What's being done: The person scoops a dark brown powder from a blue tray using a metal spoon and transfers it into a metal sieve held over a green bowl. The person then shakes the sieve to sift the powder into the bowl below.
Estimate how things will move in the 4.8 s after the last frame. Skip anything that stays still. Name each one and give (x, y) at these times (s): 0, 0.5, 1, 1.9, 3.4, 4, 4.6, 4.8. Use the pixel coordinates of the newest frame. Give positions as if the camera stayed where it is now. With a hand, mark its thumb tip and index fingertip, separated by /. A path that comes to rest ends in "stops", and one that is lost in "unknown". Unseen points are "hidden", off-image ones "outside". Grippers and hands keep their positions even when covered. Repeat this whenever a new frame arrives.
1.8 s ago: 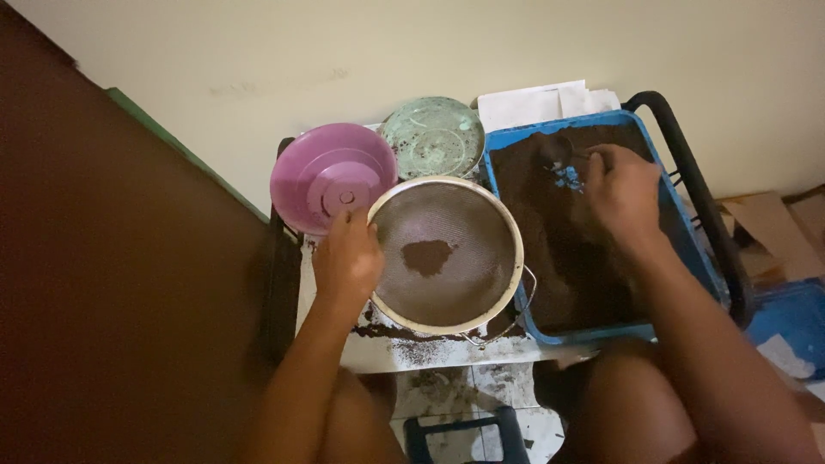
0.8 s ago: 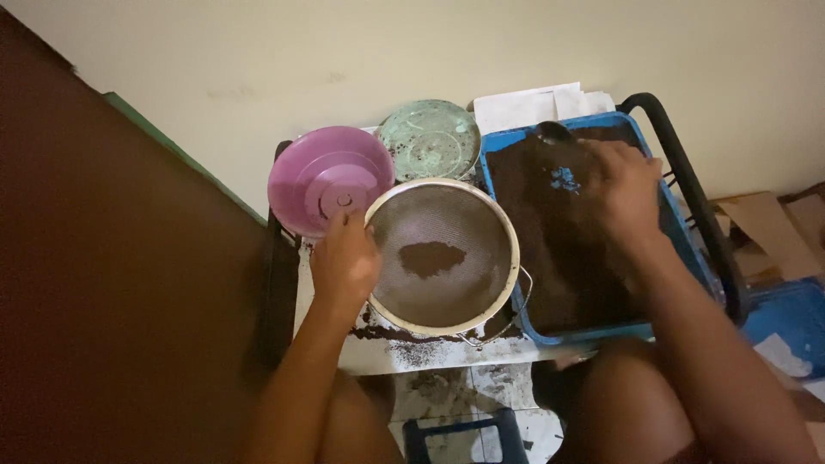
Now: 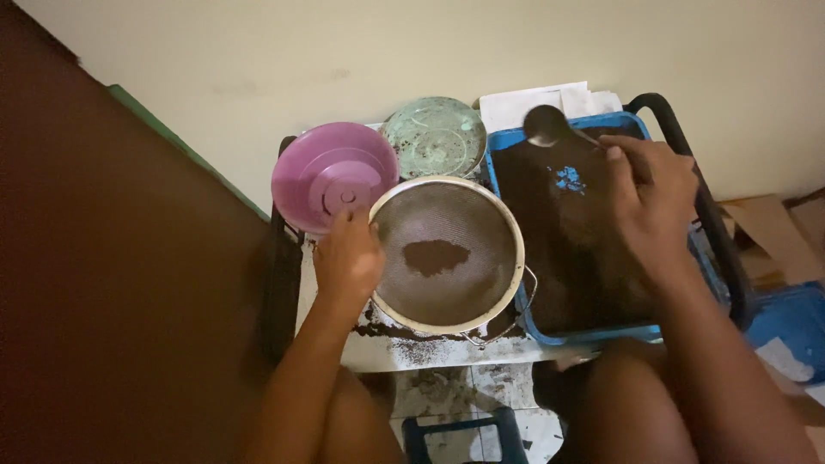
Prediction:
metal spoon: (571, 134) (575, 136) (563, 156) (586, 142) (589, 131) (584, 168) (575, 148) (551, 148)
right hand: (614, 154)/(605, 144) (609, 155)/(604, 142) (583, 159)/(577, 156) (620, 154)/(619, 143) (629, 154)/(624, 141) (604, 165)/(603, 169) (618, 170)/(614, 157) (609, 188)/(598, 172)

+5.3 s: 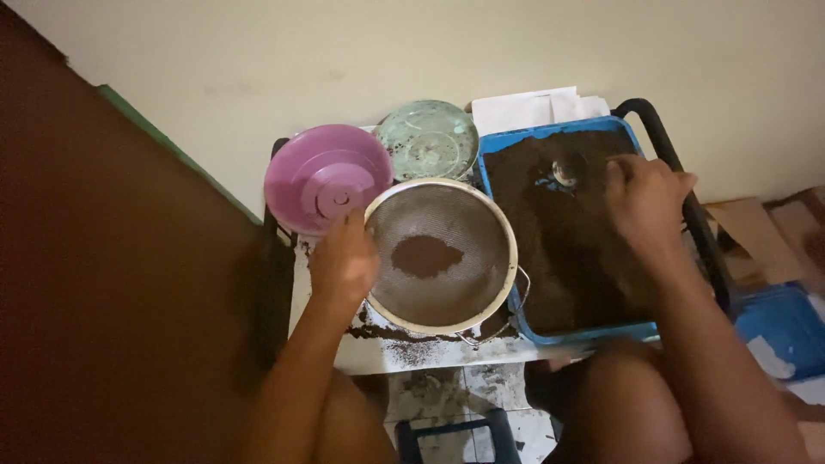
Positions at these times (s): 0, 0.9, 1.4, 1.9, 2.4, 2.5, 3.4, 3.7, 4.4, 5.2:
metal spoon: (581, 170) (580, 154) (586, 143) (583, 166) (567, 161) (563, 162) (588, 126) (604, 149) (574, 176) (578, 168)
right hand: (613, 169)/(613, 169) (616, 171)/(611, 160) (618, 160)/(617, 146) (601, 165)/(597, 166) (589, 167)/(587, 167) (584, 168)/(580, 172) (645, 171)/(639, 155) (643, 158)/(638, 149) (602, 163)/(596, 171) (604, 163)/(602, 168)

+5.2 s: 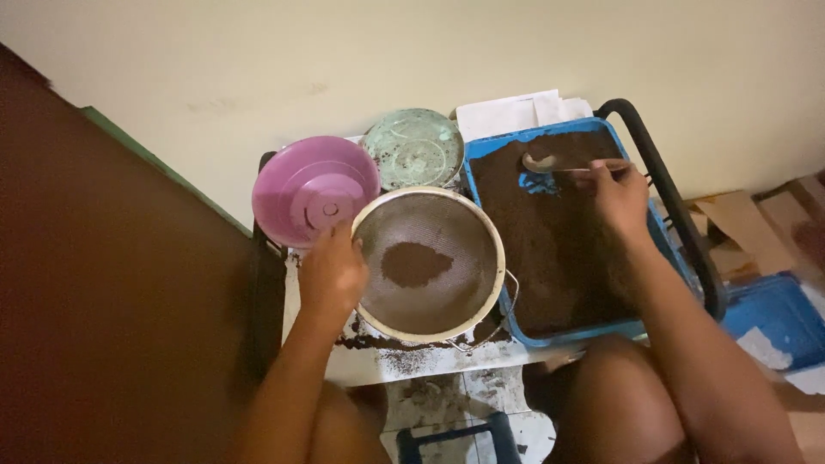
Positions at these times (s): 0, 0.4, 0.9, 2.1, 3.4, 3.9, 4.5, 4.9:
metal spoon: (562, 169) (549, 153) (562, 151) (545, 162) (580, 170) (577, 163) (571, 157) (549, 140)
right hand: (586, 164)/(585, 169) (598, 169)/(592, 162) (606, 156)/(598, 155) (571, 155)/(570, 162) (634, 153)/(622, 169) (601, 155)/(605, 166) (599, 146)/(599, 156) (589, 158)/(586, 152)

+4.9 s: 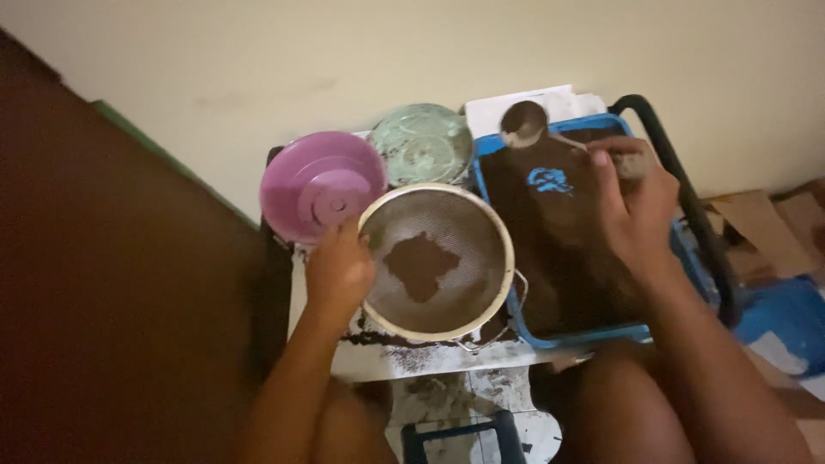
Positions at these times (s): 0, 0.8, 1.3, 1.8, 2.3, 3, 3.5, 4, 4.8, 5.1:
metal spoon: (558, 138) (582, 166) (572, 163) (567, 159) (576, 145) (560, 152) (560, 163) (544, 163) (554, 147) (525, 170)
right hand: (599, 157)/(596, 151) (618, 150)/(622, 162) (598, 151)/(602, 160) (594, 151)/(595, 158) (609, 144)/(610, 147) (592, 154)/(594, 154) (589, 152)/(588, 159) (567, 147)/(581, 170) (597, 166)/(596, 159) (572, 202)/(566, 189)

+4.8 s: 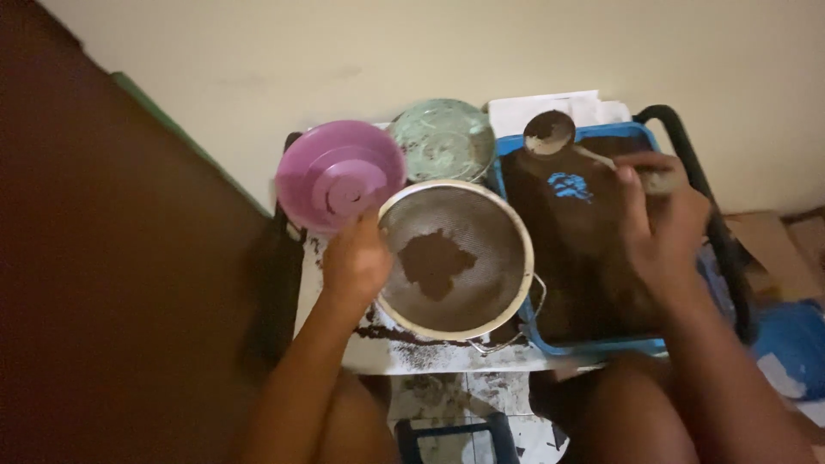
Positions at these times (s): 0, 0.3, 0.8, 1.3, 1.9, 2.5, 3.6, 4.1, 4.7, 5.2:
metal spoon: (583, 151) (554, 171) (590, 180) (573, 173) (589, 165) (525, 197) (531, 177) (528, 171) (635, 158) (623, 170)
round metal sieve: (454, 259) (457, 257) (449, 260) (449, 259) (451, 253) (445, 240) (456, 250) (455, 248) (451, 256) (450, 260)
left hand: (379, 235)/(376, 204) (385, 233)/(380, 207) (382, 228)/(377, 215) (381, 232)/(377, 221) (378, 235)/(380, 192) (378, 230)/(370, 191) (384, 235)/(380, 191) (382, 235)/(376, 194) (383, 232)/(370, 204) (383, 229)/(377, 196)
right hand: (625, 173)/(625, 166) (598, 207)/(594, 193) (610, 173)/(617, 178) (586, 176)/(590, 177) (625, 164)/(630, 159) (552, 230)/(555, 212) (568, 204)/(580, 188) (574, 202)/(580, 186) (701, 172)/(715, 164) (659, 183)/(663, 175)

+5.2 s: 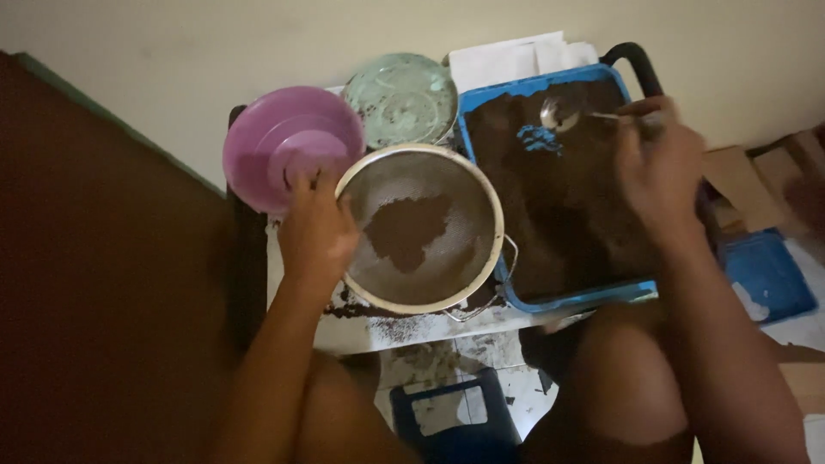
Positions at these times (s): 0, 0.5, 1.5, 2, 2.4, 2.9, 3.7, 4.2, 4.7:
metal spoon: (590, 115) (591, 114) hidden hidden hidden hidden hidden (554, 125) (572, 120)
round metal sieve: (419, 228) (396, 164) (401, 147) (408, 155) (409, 162) (409, 162) (406, 162) (396, 173) (404, 207)
left hand: (344, 201)/(335, 167) (304, 180)/(298, 165) (302, 182)/(299, 169) (308, 182)/(310, 171) (310, 182)/(312, 169) (309, 186)/(309, 176) (308, 185)/(307, 175) (306, 186)/(302, 177) (325, 194)/(325, 189)
right hand: (628, 125)/(632, 116) (627, 120)/(628, 110) (517, 220)/(521, 221) (470, 190)/(474, 184) (451, 217)/(443, 200) (485, 210)/(472, 196) (482, 230)/(473, 232) (629, 132)/(612, 125) (602, 129)/(597, 117)

